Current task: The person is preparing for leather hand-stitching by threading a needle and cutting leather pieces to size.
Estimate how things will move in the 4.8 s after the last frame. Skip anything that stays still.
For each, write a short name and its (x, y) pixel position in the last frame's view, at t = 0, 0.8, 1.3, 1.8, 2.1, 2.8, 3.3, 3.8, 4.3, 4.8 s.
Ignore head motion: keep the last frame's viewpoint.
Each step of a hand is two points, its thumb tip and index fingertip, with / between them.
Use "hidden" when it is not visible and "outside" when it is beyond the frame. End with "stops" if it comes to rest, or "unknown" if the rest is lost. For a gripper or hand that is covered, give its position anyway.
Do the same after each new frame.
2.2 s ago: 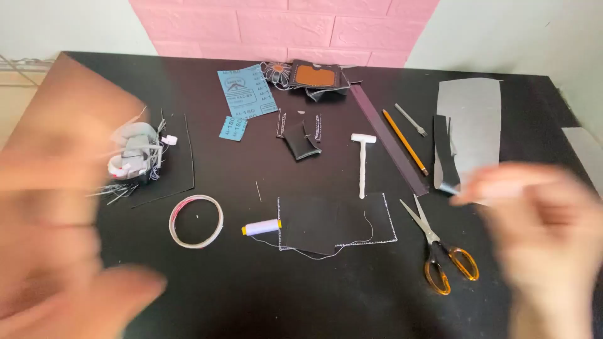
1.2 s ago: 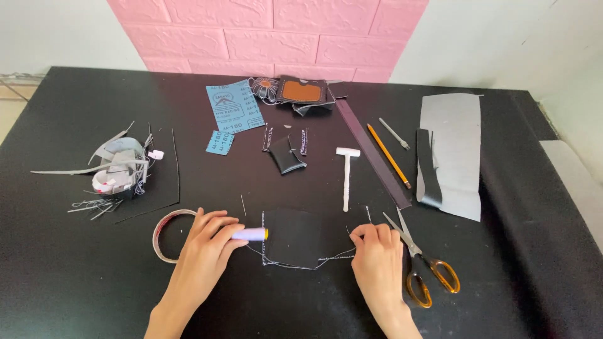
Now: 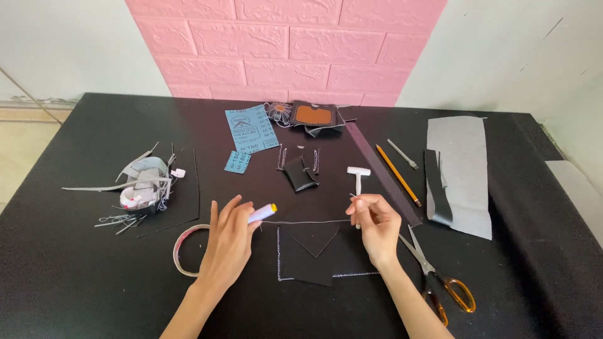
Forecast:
white thread spool with yellow ends: (261, 214) (270, 200) (232, 232) (163, 259) (104, 266) (242, 246) stops
sewing needle: (260, 223) (260, 223) (260, 223) (260, 223) (260, 223) (260, 223) (264, 223) (274, 206) (304, 213) (319, 232)
length of white thread: (306, 222) (326, 216) (321, 224) (318, 245) (312, 254) (344, 262) (337, 263) (311, 266) (308, 265) (312, 261)
left hand: (256, 223)/(253, 212) (266, 208)/(267, 194) (226, 190)/(234, 216) (182, 240)/(170, 255) (127, 257)/(99, 281) (225, 237)/(257, 225) (239, 210)/(244, 223) (264, 211)/(259, 218) (305, 220)/(312, 228) (318, 237)/(321, 242)
right hand: (357, 199)/(352, 204) (403, 197)/(395, 196) (420, 200)/(415, 196) (497, 201)/(494, 196) (538, 208)/(538, 203) (491, 200)/(487, 198) (469, 201)/(465, 203) (384, 218)/(377, 212) (330, 226)/(322, 222) (331, 233)/(326, 231)

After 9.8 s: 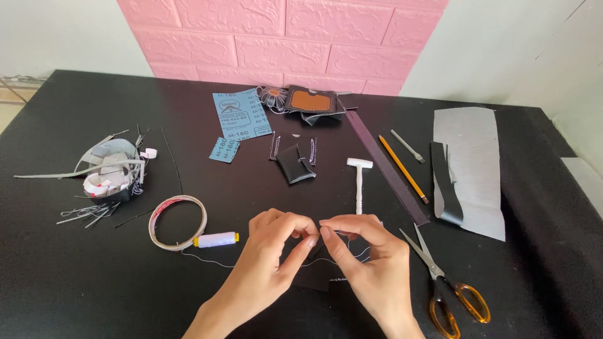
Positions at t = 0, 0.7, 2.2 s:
white thread spool with yellow ends: (217, 239) hidden (322, 199)
sewing needle: (318, 234) (273, 200) outside
length of white thread: (315, 261) (299, 221) (192, 168)
left hand: (312, 242)/(314, 245) (261, 208)/(263, 211) outside
right hand: (325, 235)/(323, 225) (413, 202)/(413, 208) (334, 211)/(323, 212)

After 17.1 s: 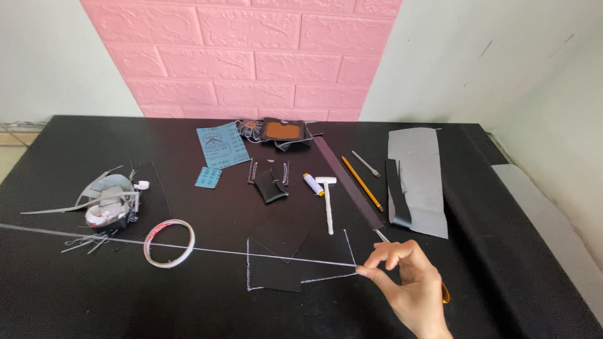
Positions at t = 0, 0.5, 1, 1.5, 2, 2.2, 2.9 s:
length of white thread: (179, 247) (199, 281) (202, 297) (175, 297) (172, 296) (158, 296) (134, 291)
scissors with amber handles: (408, 266) (408, 266) (408, 266) (408, 266) (412, 274) (412, 276) (263, 271)
right hand: (363, 270)/(391, 271) (374, 267)/(387, 265) (346, 286)/(362, 278) (337, 289)/(351, 286) (418, 293)/(429, 278) (426, 298)/(431, 289) (264, 294)/(253, 298)

